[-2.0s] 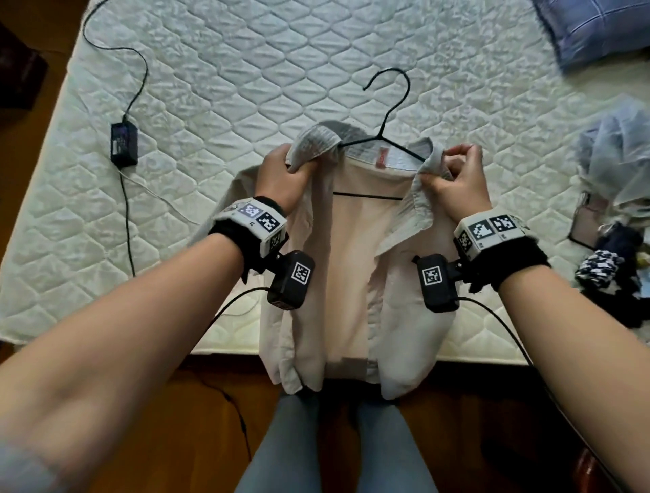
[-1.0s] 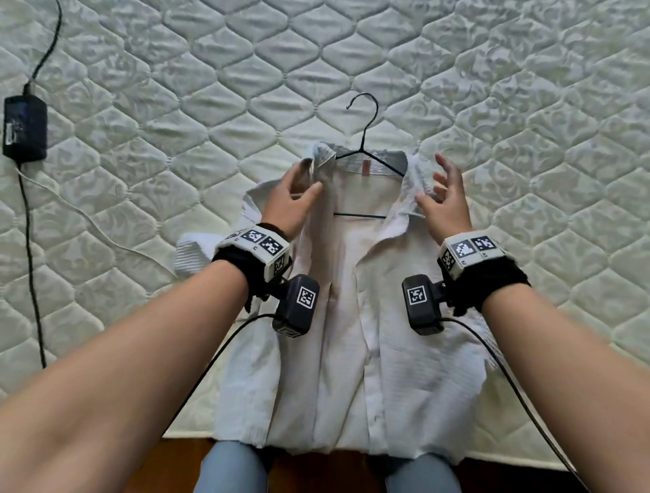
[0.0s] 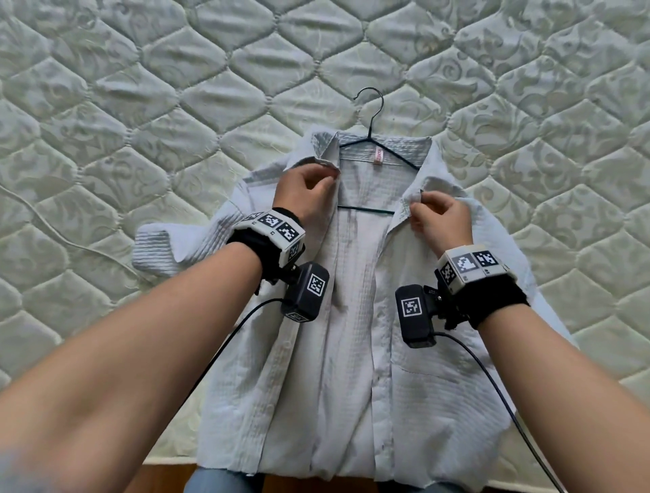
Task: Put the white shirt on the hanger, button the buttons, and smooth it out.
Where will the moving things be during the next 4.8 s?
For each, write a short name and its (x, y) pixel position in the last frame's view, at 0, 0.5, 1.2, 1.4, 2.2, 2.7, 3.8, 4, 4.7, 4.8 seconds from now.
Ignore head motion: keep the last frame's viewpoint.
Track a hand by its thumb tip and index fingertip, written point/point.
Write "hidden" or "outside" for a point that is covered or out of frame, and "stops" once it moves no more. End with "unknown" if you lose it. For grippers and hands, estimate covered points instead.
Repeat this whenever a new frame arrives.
left hand: (331, 177)/(337, 171) (332, 148)/(325, 149) (344, 154)/(333, 153) (357, 175)/(346, 169) (368, 192)/(362, 193) (366, 194)/(344, 199) (366, 194)/(366, 195) (367, 195)/(366, 196) (335, 215)/(337, 210) (337, 236)/(336, 231)
right hand: (411, 208)/(411, 202) (397, 199)/(402, 200) (385, 197)/(388, 199) (379, 187)/(384, 186) (375, 196)/(375, 189) (373, 197)/(373, 198) (370, 204)/(373, 207) (373, 205)/(374, 206) (377, 225)/(381, 233) (365, 243)/(373, 252)

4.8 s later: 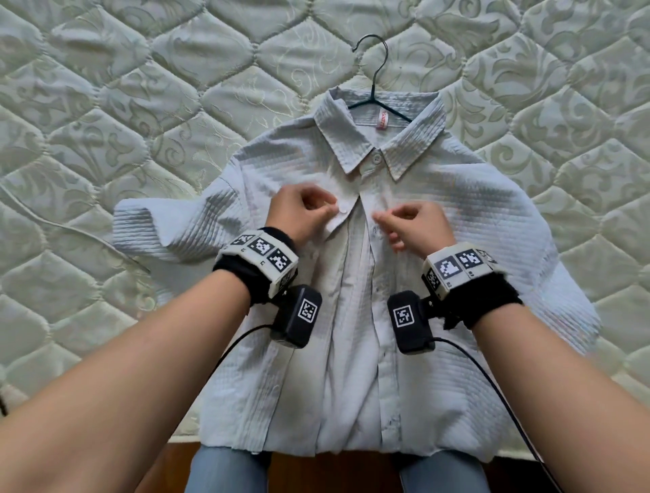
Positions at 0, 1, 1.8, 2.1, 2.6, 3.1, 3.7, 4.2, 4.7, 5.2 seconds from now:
left hand: (338, 204)/(337, 199) (363, 224)/(358, 235) (371, 227)/(368, 230) (372, 218)/(372, 231) (358, 223)/(360, 236) (361, 224)/(362, 237) (366, 234)/(365, 239) (335, 262)/(332, 280) (323, 269)/(321, 257) (328, 258)/(319, 258)
right hand: (370, 212)/(378, 222) (369, 226)/(373, 227) (370, 232)/(376, 235) (370, 233)/(376, 236) (367, 224)/(370, 227) (355, 233)/(366, 238) (367, 232)/(369, 240) (375, 278)/(372, 284) (361, 295)/(357, 288) (353, 305)/(350, 297)

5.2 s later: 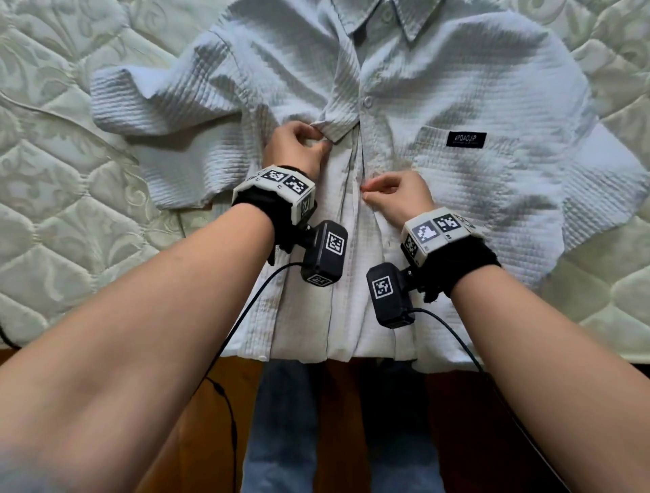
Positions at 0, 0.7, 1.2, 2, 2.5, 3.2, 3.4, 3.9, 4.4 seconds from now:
white short-sleeved button shirt: (366, 168) (364, 172) (368, 169) (370, 172) (371, 171) (372, 177) (372, 178) (369, 183) (368, 187)
left hand: (333, 138)/(323, 139) (352, 170)/(344, 172) (365, 176)/(357, 174) (367, 178)/(360, 176) (371, 174)/(367, 179) (369, 186)/(360, 193) (341, 198)/(335, 209) (319, 233)/(316, 230) (335, 256)/(330, 255)
right hand: (362, 194)/(360, 188) (359, 192)/(369, 188) (361, 180)/(367, 175) (368, 177)/(369, 180) (366, 183)/(372, 185) (370, 183)/(374, 190) (382, 197)/(381, 205) (374, 261)/(368, 251) (354, 266)/(366, 269)

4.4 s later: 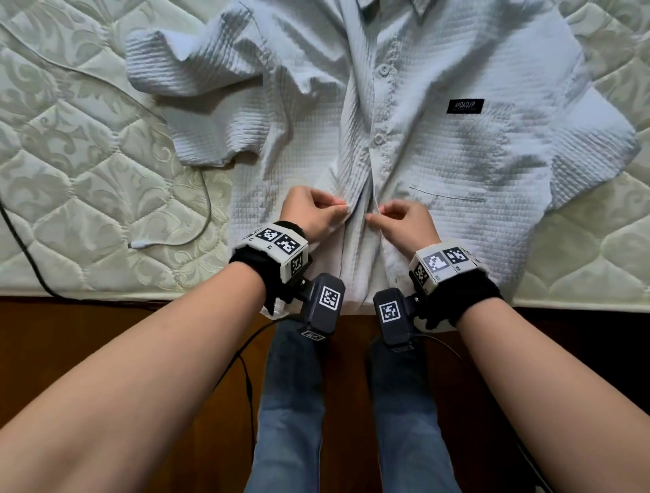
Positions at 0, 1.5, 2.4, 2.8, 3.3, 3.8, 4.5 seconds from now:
white short-sleeved button shirt: (378, 140) (380, 148) (378, 152) (378, 162) stops
left hand: (347, 206)/(342, 207) (375, 215)/(369, 218) (331, 257)/(332, 261) (334, 266)/(332, 264) (341, 266)/(338, 269) (360, 279)/(355, 278) (368, 274)/(365, 278)
right hand: (364, 216)/(375, 217) (375, 213)/(381, 219) (394, 263)/(390, 268) (384, 287)/(378, 277) (378, 280)/(377, 272) (363, 281)/(370, 280) (369, 272)/(372, 275)

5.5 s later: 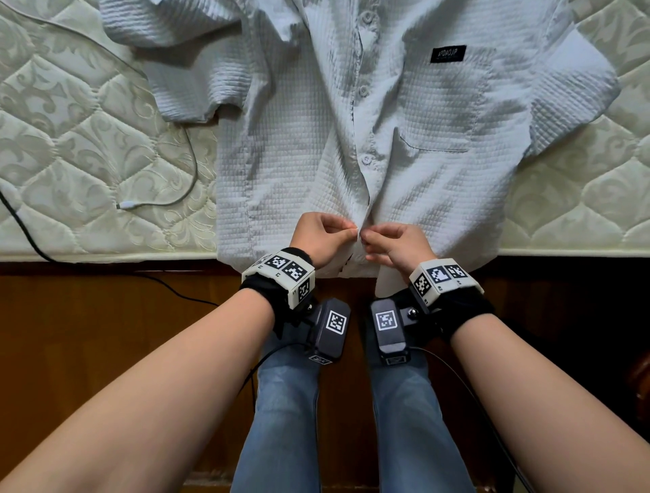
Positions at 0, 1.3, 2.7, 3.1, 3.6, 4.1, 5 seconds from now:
left hand: (355, 229)/(353, 230) (358, 232)/(344, 228) (340, 214)/(332, 216) (304, 174)/(300, 158) (327, 198)/(323, 186) (327, 208)/(327, 212) (339, 247)/(335, 241)
right hand: (361, 233)/(362, 234) (361, 230)/(363, 237) (371, 185)/(376, 187) (362, 154)/(371, 146) (350, 226)/(349, 225) (333, 232)/(343, 234) (344, 246)/(347, 239)

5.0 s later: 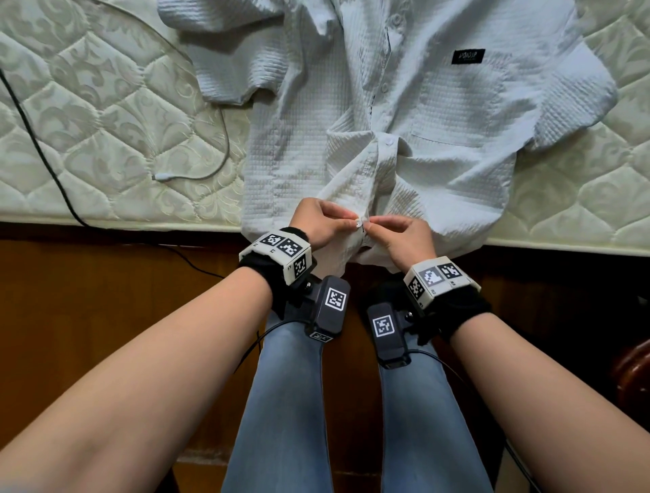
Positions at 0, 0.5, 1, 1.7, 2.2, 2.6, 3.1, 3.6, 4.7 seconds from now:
white short-sleeved button shirt: (381, 107) (381, 109) (381, 110) (384, 119) (385, 124) (385, 125) (385, 118) (385, 117) (394, 120)
left hand: (359, 223)/(354, 220) (359, 225)/(357, 220) (367, 227)/(365, 226) (365, 233)/(362, 235) (362, 241)/(359, 237) (364, 239)/(361, 234) (337, 214)/(336, 201) (329, 221)/(310, 203) (338, 246)/(323, 253)
right hand: (363, 223)/(365, 218) (372, 222)/(365, 224) (360, 231)/(372, 230) (368, 232)/(371, 231) (366, 237)/(369, 242) (372, 236)/(371, 243) (411, 212)/(415, 209) (452, 224)/(482, 227) (483, 256)/(496, 250)

